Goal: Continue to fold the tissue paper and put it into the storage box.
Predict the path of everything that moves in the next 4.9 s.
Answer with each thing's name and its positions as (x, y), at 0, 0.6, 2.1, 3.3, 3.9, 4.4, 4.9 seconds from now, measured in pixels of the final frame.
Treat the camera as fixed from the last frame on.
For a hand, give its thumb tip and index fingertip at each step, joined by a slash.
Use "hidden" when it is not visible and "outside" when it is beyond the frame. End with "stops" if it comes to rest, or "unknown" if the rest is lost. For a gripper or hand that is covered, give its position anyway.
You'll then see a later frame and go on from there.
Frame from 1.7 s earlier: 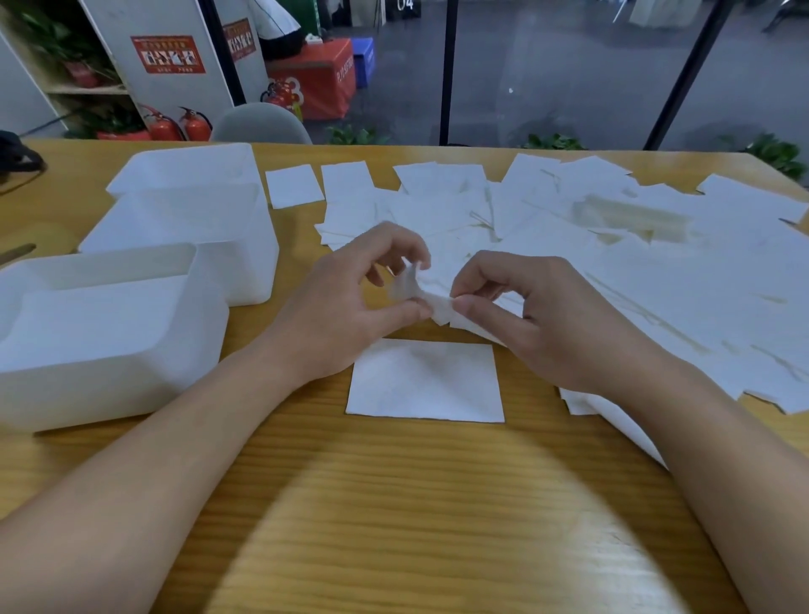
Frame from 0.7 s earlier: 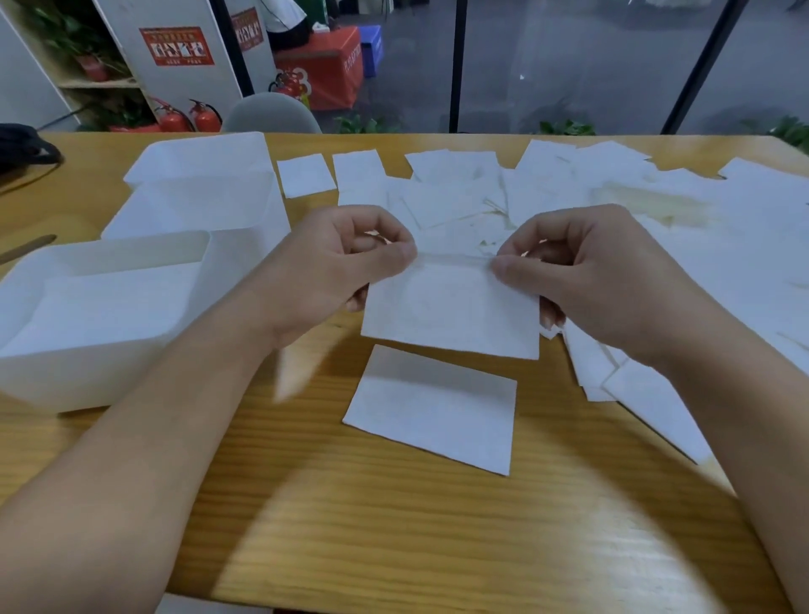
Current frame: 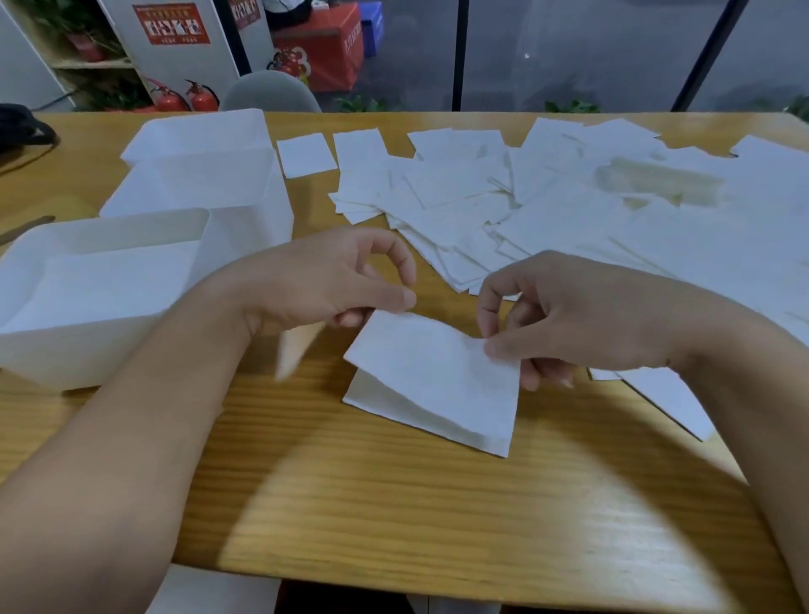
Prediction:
white tissue sheet: (434, 367) (429, 382) (453, 342) (453, 342) hidden hidden hidden
white tissue sheet: hidden hidden (476, 261) (447, 239) (454, 334) (454, 341) (454, 341)
left hand: (406, 303)/(401, 289) (396, 319)/(382, 313) (424, 296)/(409, 302) (411, 232)/(414, 245) (420, 286)/(434, 276) (422, 283)/(412, 277) (417, 263)/(417, 263)
right hand: (500, 348)/(504, 344) (485, 357)/(494, 361) (468, 261)/(465, 272) (488, 256)/(482, 176) (487, 298)/(488, 305) (466, 286)/(467, 277) (463, 269)/(464, 282)

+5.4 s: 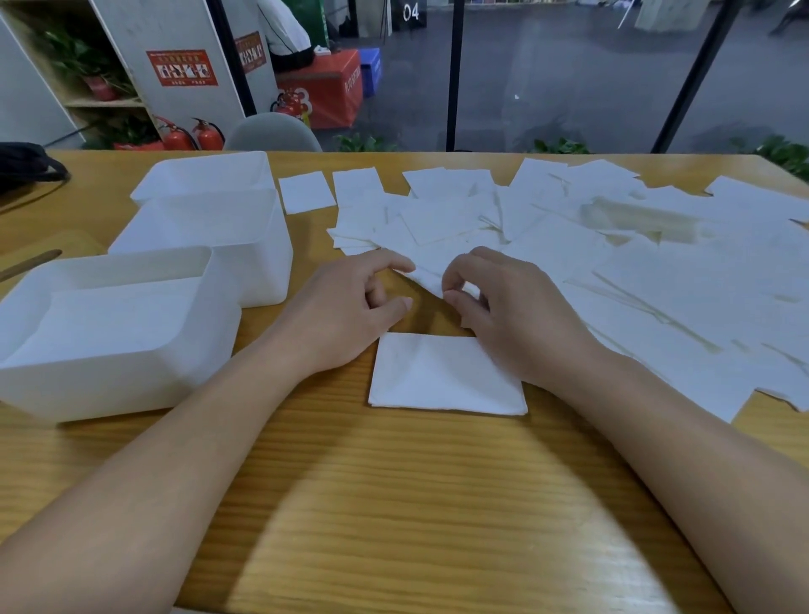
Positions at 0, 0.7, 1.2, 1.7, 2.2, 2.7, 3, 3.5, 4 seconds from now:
white tissue sheet: (434, 280) (427, 300) (449, 365) (446, 369) (445, 371) (445, 371) (445, 371) (445, 371) hidden
white tissue sheet: hidden hidden hidden hidden hidden (465, 277) (443, 276) (446, 286) (452, 352)
left hand: (410, 293)/(415, 267) (407, 279)/(405, 256) (418, 320)/(420, 319) (416, 330)/(406, 330) (421, 327)/(411, 325) (422, 326)/(417, 322) (426, 315)/(432, 264) (410, 278)/(417, 279) (405, 319)/(401, 319)
right hand: (452, 291)/(451, 299) (465, 301)/(461, 263) (488, 332)/(492, 335) (480, 337)/(490, 341) (475, 295)/(483, 303) (493, 290)/(503, 310) (465, 287)/(466, 300) (472, 294)/(468, 296) (485, 322)/(486, 320)

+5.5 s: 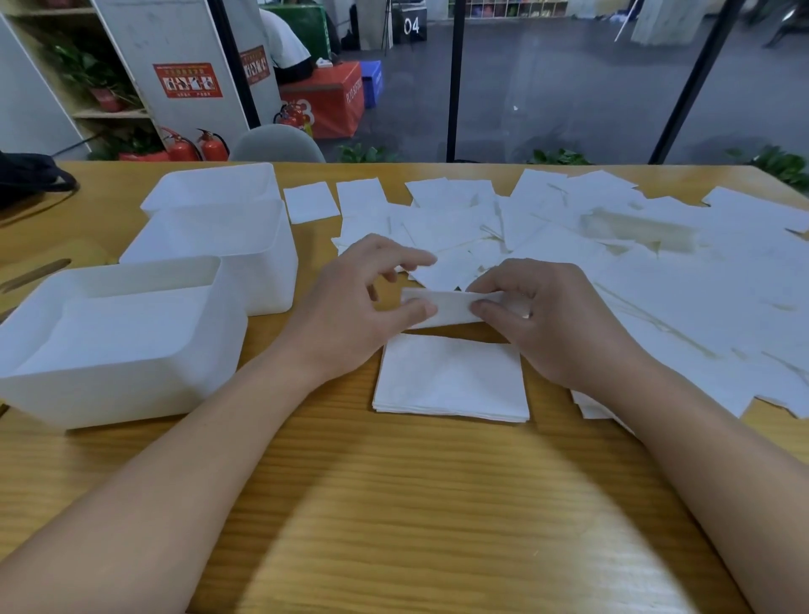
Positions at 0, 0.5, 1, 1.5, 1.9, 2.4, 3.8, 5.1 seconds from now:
white tissue sheet: (455, 308) (446, 353) (451, 372) (447, 372) (447, 372) (447, 372) hidden hidden
white tissue sheet: (445, 270) (445, 270) (445, 270) (445, 270) (416, 294) (437, 286) (450, 371) hidden
white tissue sheet: hidden hidden hidden hidden hidden hidden (468, 278) (450, 353)
left hand: (430, 304)/(433, 271) (416, 306)/(407, 314) (424, 340)/(409, 328) (413, 308)/(410, 304) (375, 235)/(386, 243) (399, 300)/(407, 260) (419, 303)/(421, 290) (415, 317)/(429, 289)
right hand: (480, 302)/(470, 300) (495, 322)/(488, 313) (483, 322)/(487, 315) (447, 319)/(436, 300) (480, 293)/(472, 305) (483, 274)/(499, 238) (476, 289)/(473, 300) (498, 337)/(487, 321)

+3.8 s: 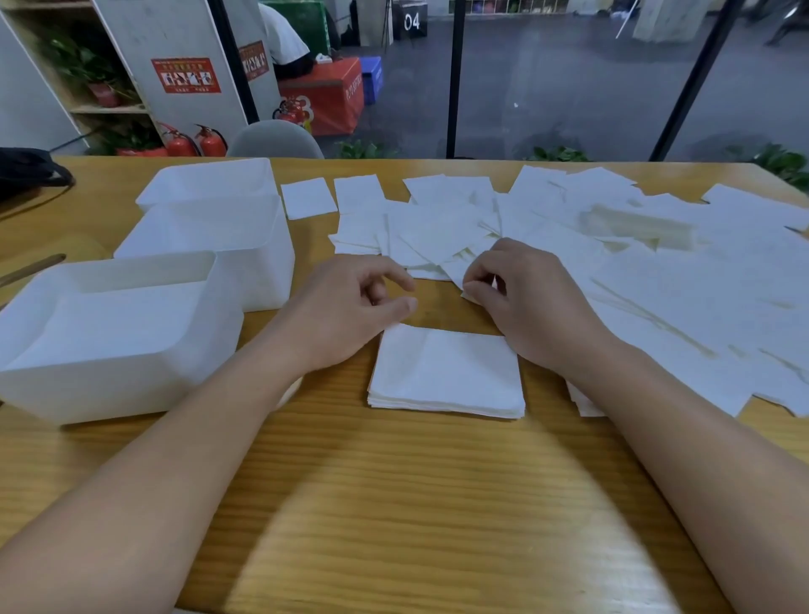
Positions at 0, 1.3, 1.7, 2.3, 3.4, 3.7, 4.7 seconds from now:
white tissue sheet: (465, 275) (446, 350) (446, 366) (446, 366) (446, 366) (446, 366) hidden
white tissue sheet: hidden (478, 293) (478, 293) (471, 293) (409, 363) (425, 353) (447, 367)
left hand: (415, 300)/(417, 287) (411, 314)/(426, 285) (422, 319)/(411, 303) (416, 295)/(416, 303) (404, 279)/(419, 265) (424, 277)/(443, 262) (436, 369)/(431, 323)
right hand: (473, 285)/(469, 297) (494, 334)/(483, 317) (486, 306)/(493, 312) (477, 288)/(478, 302) (489, 290)/(482, 290) (451, 326)/(440, 296) (463, 378)/(468, 338)

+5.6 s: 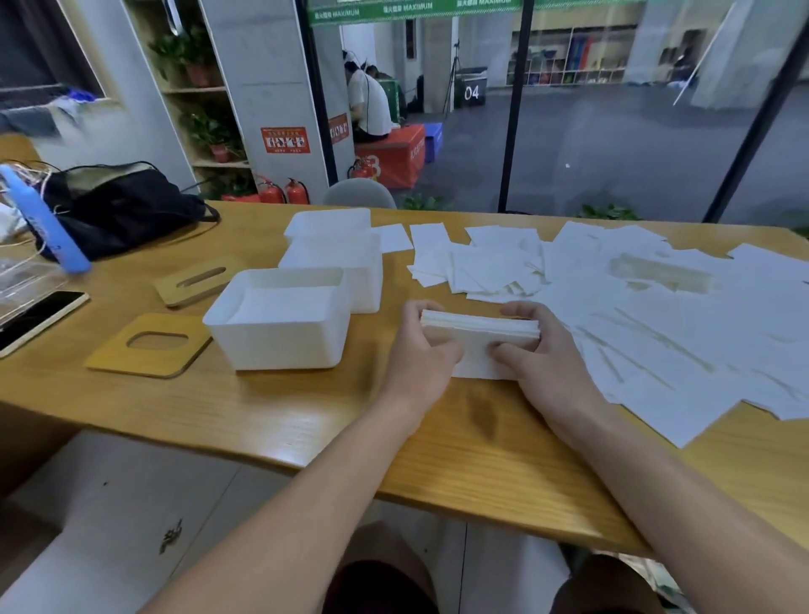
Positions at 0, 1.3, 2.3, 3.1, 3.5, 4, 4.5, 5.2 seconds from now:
stack of white tissues: (479, 343) (322, 300) (293, 306) (279, 303) stops
white tissue sheet: hidden hidden hidden hidden (495, 292) (490, 311) (481, 336) (490, 323)
left hand: (451, 348)/(445, 315) (282, 267)/(257, 245) (282, 305)/(283, 291) (472, 305)/(472, 304) (479, 290)/(482, 283) (487, 293)/(493, 284) (492, 319)/(492, 311) (487, 297)/(493, 300)
right hand: (497, 349)/(501, 313) (382, 303)/(397, 282) (296, 309)/(311, 296) (486, 326)/(488, 316) (495, 318)/(500, 307) (502, 338)/(494, 331) stops

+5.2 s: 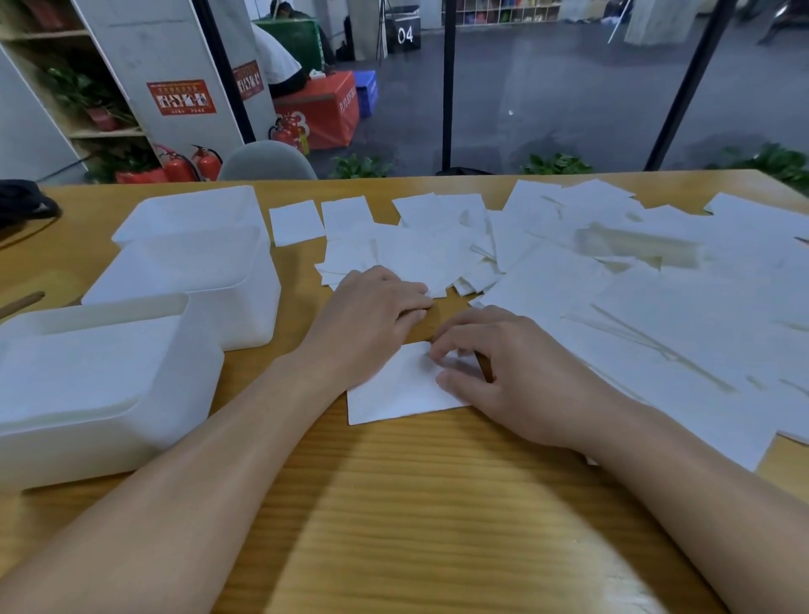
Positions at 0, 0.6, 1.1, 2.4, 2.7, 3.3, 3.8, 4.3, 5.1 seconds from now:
white tissue sheet: (423, 281) (455, 313) (417, 328) (405, 375) (405, 375) (405, 375) (405, 375) hidden hidden
white tissue sheet: hidden hidden hidden (415, 281) (411, 285) (432, 299) (430, 307) (417, 365) (402, 370)
left hand: (421, 305)/(431, 307) (424, 330)/(416, 322) (379, 287)/(394, 303) (398, 289)/(405, 276) (388, 290)/(396, 294) (394, 328)/(421, 294) (392, 290)/(403, 292) (387, 325)/(394, 298) (383, 318)/(395, 320)
right hand: (439, 372)/(431, 360) (474, 319)/(466, 297) (481, 290)/(476, 300) (432, 363)/(436, 349) (440, 350)/(443, 335) (477, 304)/(466, 300) (453, 320)/(455, 265) (466, 332)/(457, 311) (441, 355)/(441, 351)

